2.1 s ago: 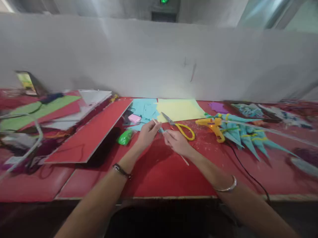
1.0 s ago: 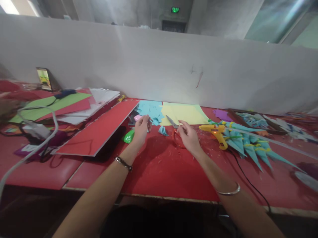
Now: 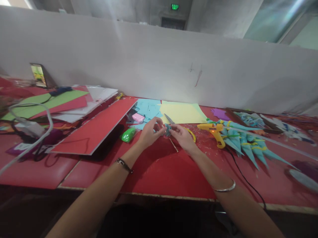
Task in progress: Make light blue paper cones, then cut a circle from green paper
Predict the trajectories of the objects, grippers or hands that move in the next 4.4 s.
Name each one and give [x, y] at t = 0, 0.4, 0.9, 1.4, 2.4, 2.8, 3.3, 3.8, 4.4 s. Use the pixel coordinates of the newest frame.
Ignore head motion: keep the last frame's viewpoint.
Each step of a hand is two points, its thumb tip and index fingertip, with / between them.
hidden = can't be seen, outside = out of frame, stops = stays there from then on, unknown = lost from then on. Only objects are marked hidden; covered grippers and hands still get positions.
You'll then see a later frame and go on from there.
curled light blue paper fringe: [167, 130] [168, 128] [169, 127] [169, 126] [173, 130] [169, 141] stops
curled light blue paper fringe: hidden hidden hidden [160, 131] [160, 131] [161, 131] [170, 126] [173, 127] [170, 124]
left hand: [166, 128]/[164, 126] [167, 131]/[167, 132] [165, 130]/[166, 131] [164, 129]/[166, 129] [159, 130]/[159, 126] [157, 132]/[157, 131] [166, 132]/[164, 134] [171, 135]/[165, 137] [166, 131]/[166, 133]
right hand: [169, 130]/[168, 127] [170, 130]/[169, 127] [169, 131]/[168, 126] [170, 131]/[169, 125] [177, 129]/[174, 131] [172, 135]/[169, 138] [169, 130]/[171, 130] [170, 129]/[173, 128] [174, 127]/[173, 124]

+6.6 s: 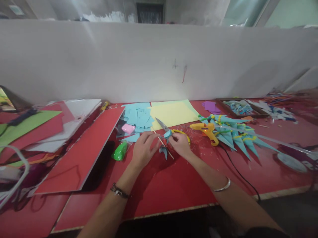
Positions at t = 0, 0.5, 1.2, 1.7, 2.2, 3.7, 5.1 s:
curled light blue paper fringe: [167, 134] [166, 136] [162, 138] [157, 140] [155, 164] [159, 169] [157, 170]
yellow hot glue gun: [206, 130] [206, 130] [206, 130] [206, 130] [206, 130] [182, 154] [180, 158]
left hand: [158, 141]/[160, 136] [161, 141]/[161, 141] [155, 142]/[157, 143] [151, 144]/[153, 145] [147, 160]/[150, 160] [149, 170]/[153, 168] [148, 169]/[153, 168]
right hand: [168, 136]/[174, 144] [167, 138]/[173, 146] [163, 142]/[165, 145] [182, 147]/[182, 151] [212, 137]/[212, 132] [187, 162]/[191, 159] [187, 168]/[188, 165]

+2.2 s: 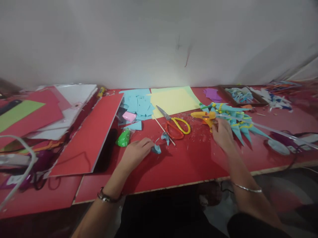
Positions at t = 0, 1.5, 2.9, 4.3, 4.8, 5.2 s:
curled light blue paper fringe: [157, 149] [161, 154] [159, 154] [160, 155] [159, 156] [158, 154]
yellow hot glue gun: [206, 118] [183, 140] [180, 145] [178, 142] [177, 139] [188, 130]
left hand: [150, 146]/[153, 147] [152, 155]/[156, 153] [152, 154]/[155, 153] [152, 155]/[157, 152] [152, 155]/[156, 153] [150, 153]/[153, 152]
right hand: [211, 125]/[211, 120] [187, 148]/[191, 145] [187, 152]/[187, 150] [186, 148]/[186, 149] [184, 147]/[184, 147] [189, 138]/[193, 137]

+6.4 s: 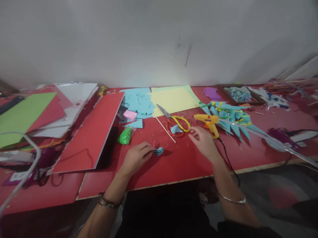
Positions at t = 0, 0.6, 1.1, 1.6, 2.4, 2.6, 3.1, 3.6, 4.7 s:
curled light blue paper fringe: [176, 130] [175, 129] [169, 144] [165, 149] [165, 149] [165, 152] [165, 151] [166, 155] [165, 154]
left hand: [151, 151]/[154, 151] [153, 153]/[155, 152] [154, 154]/[157, 155] [154, 154]/[156, 155] [153, 152]/[156, 153] [152, 151]/[156, 149] [162, 162]/[160, 160] [161, 159]/[160, 155] [158, 158]/[161, 157]
right hand: [190, 135]/[188, 130] [180, 131]/[180, 132] [173, 149]/[175, 154] [168, 155]/[168, 158] [169, 154]/[172, 160] [176, 147]/[173, 147] [169, 146]/[162, 145] [169, 152]/[167, 152] [169, 156]/[164, 158]

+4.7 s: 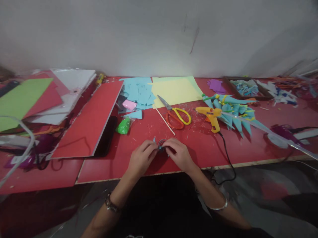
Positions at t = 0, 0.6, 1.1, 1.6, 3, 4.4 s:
curled light blue paper fringe: [162, 145] [162, 144] [162, 144] [161, 145] [159, 146] [152, 127]
curled light blue paper fringe: [158, 146] [158, 145] [158, 145] [157, 147] [155, 146] [148, 128]
left hand: [155, 149]/[158, 148] [155, 149]/[158, 149] [157, 148]/[158, 147] [162, 157]/[158, 137] [164, 156]/[156, 134] [134, 121]/[135, 114]
right hand: [166, 147]/[161, 149] [166, 148]/[161, 150] [166, 148]/[161, 149] [165, 148]/[165, 151] [162, 148]/[165, 154] [164, 147]/[163, 152]

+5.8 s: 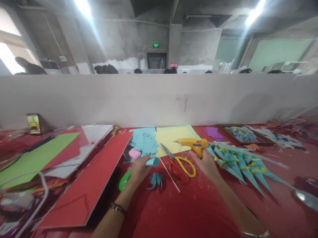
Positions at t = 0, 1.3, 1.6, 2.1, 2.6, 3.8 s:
yellow hot glue gun: [194, 145] [176, 165] [176, 164] [176, 163] stops
light blue paper cone: [153, 161] [155, 170] [154, 170] [154, 168] stops
right hand: [191, 152]/[194, 153] [177, 174]/[176, 171] [179, 172]/[177, 169] [184, 169]/[180, 165] [186, 166]/[184, 164] [185, 168]/[183, 164]

